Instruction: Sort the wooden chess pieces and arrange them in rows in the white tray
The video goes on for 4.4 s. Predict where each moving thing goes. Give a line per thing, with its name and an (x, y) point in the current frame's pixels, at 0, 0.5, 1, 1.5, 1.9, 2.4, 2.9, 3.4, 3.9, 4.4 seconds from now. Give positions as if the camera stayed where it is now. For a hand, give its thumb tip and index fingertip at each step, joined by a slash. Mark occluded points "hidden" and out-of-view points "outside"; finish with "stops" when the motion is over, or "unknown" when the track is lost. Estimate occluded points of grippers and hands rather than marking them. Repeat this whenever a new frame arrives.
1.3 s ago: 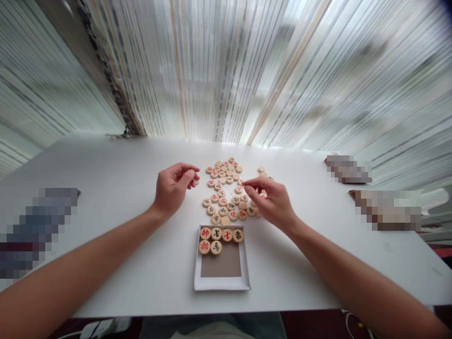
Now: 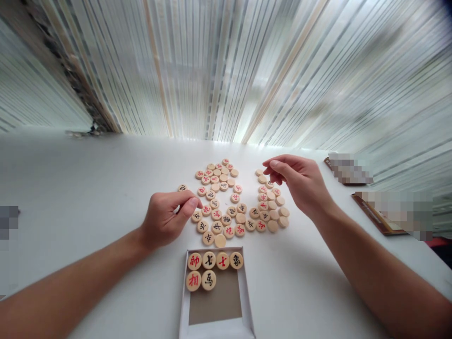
wooden chess piece with red horse character: (237, 188) (237, 188) (238, 189) (243, 193) (238, 200) (226, 220) (228, 225) stops
left hand: (195, 200)/(200, 212) (197, 200)/(201, 213) (199, 200)/(201, 213) (199, 201)/(202, 213) (199, 201)/(206, 216) (216, 223)/(216, 234) (221, 231)/(221, 238) (220, 229)/(218, 239) (221, 228)/(216, 238) (225, 233)/(218, 235)
right hand: (268, 162)/(263, 168) (243, 190)/(240, 187) (240, 194)/(235, 189) (240, 198)/(240, 192) (235, 201)/(235, 192) (225, 224)/(221, 209) (223, 233)/(217, 214) (226, 227)/(215, 214) (222, 246)/(212, 215) (225, 216)/(215, 220)

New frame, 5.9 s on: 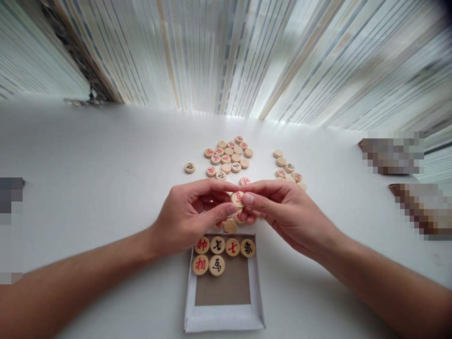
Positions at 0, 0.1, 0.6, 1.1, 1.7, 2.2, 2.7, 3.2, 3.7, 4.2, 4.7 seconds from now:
wooden chess piece with red horse character: (239, 200) (238, 199) (240, 213) (240, 207) (240, 207) (242, 206) (242, 205) (241, 199) (238, 199) (238, 196) (238, 200)
left hand: (239, 210)/(244, 192) (240, 211)/(243, 193) (242, 225)/(252, 210) (237, 218)/(244, 202) (238, 220)/(243, 203) (235, 213)/(240, 204) (235, 210)/(240, 203) (235, 207)/(241, 196) (235, 207)/(237, 200) (231, 203)/(235, 195) (235, 212)/(240, 193)
right hand: (239, 203)/(232, 193) (237, 212)/(231, 192) (234, 227)/(242, 212) (236, 224)/(235, 206) (239, 225)/(232, 207) (237, 216)/(233, 203) (239, 215)/(234, 207) (239, 215)/(235, 197) (241, 204)/(233, 192) (237, 215)/(238, 194) (236, 217)/(235, 197)

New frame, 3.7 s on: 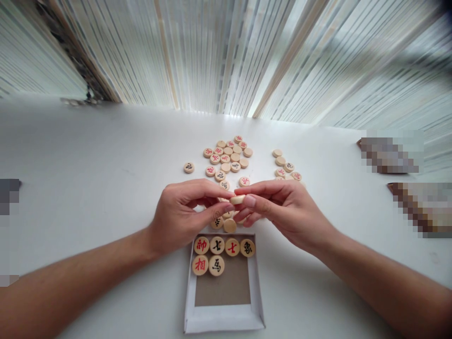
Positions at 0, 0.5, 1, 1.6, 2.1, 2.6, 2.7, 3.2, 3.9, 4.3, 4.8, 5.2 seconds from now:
wooden chess piece with red horse character: (237, 200) (237, 197) (237, 201) (242, 212) (240, 207) (238, 210) (238, 206) (238, 207) (256, 215) (242, 280) (235, 275) (234, 270)
left hand: (234, 208)/(236, 201) (231, 203)/(234, 195) (234, 212)/(240, 193) (237, 220)/(244, 209) (236, 217)/(242, 202) (238, 219)/(244, 207) (236, 215)/(240, 202) (231, 212)/(239, 212) (221, 194)/(225, 183) (214, 204)/(217, 189) (205, 211)/(212, 202) (203, 210)/(211, 202)
right hand: (241, 205)/(232, 193) (237, 216)/(237, 195) (236, 219)/(235, 198) (233, 213)/(242, 221) (233, 226)/(236, 209) (232, 222)/(235, 215) (233, 221)/(231, 208) (232, 227)/(227, 201) (248, 238)/(252, 217) (245, 299)/(242, 293) (238, 287)/(234, 285) (240, 282)/(232, 278)

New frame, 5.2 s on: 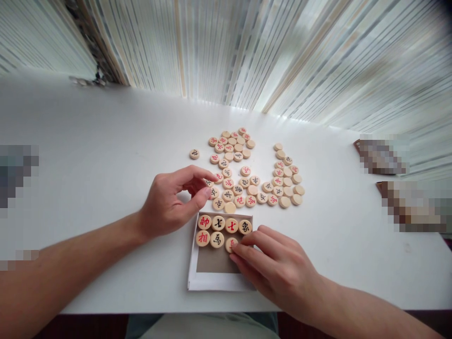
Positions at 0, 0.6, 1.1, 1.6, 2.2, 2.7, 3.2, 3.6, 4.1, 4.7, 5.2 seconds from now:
left hand: (208, 190)/(216, 183) (210, 188)/(217, 182) (205, 172)/(211, 167) (186, 79)/(184, 71) (194, 123)/(198, 123) (206, 135)/(211, 137) (209, 135)/(214, 140) (210, 136)/(215, 139) (211, 136)/(216, 139) (190, 153)/(196, 156) (196, 159)/(202, 164)
right hand: (237, 253)/(230, 249) (235, 250)/(230, 248) (245, 252)/(237, 253) (271, 199)/(263, 197) (254, 141)/(249, 140) (249, 149)/(245, 151) (255, 148)/(252, 157) (277, 138)/(264, 154) (289, 147)/(277, 149) (293, 165)/(286, 174) (288, 172)/(284, 181)

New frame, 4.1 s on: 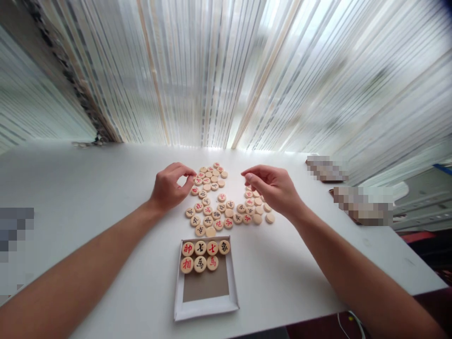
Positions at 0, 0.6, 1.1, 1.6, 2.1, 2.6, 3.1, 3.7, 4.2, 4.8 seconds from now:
wooden chess piece with red horse character: (206, 181) (206, 181) (206, 181) (206, 181) (206, 181) (206, 181) (205, 180) (206, 182) (214, 184) (213, 194)
left hand: (190, 176)/(195, 177) (173, 192)/(179, 193) (178, 196)/(184, 199) (177, 197)/(183, 198) (177, 197)/(182, 197) (182, 182)/(186, 181) (183, 167)/(188, 166) (186, 169)/(191, 168) (215, 184)/(217, 190) (214, 195)/(218, 195)
right hand: (244, 177)/(239, 180) (256, 188)/(255, 196) (253, 194)/(253, 202) (249, 199)/(250, 207) (248, 201)/(250, 212) (237, 196)/(237, 203) (205, 182)/(206, 182) (204, 185)/(208, 183) (216, 184)/(216, 183) (212, 196)/(214, 195)

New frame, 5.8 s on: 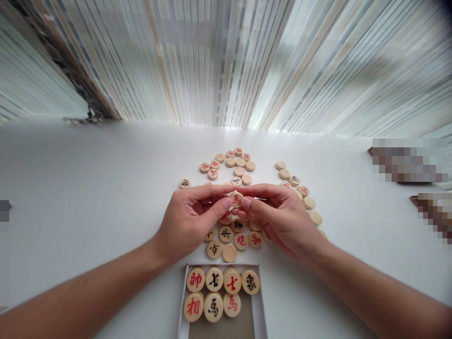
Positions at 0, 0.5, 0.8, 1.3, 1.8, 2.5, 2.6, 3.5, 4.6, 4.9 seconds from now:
left hand: (238, 202)/(242, 189) (244, 208)/(243, 191) (241, 208)/(244, 190) (240, 205)/(243, 193) (242, 208)/(242, 191) (240, 215)/(251, 197) (239, 214)/(250, 197) (239, 212)/(247, 195) (235, 204)/(236, 194) (240, 210)/(242, 190)
right hand: (240, 199)/(236, 191) (237, 209)/(235, 193) (237, 217)/(239, 198) (239, 200)/(234, 193) (238, 209)/(235, 191) (234, 210)/(227, 200) (236, 208)/(226, 199) (241, 203)/(226, 194) (239, 205)/(232, 188) (240, 204)/(231, 188)

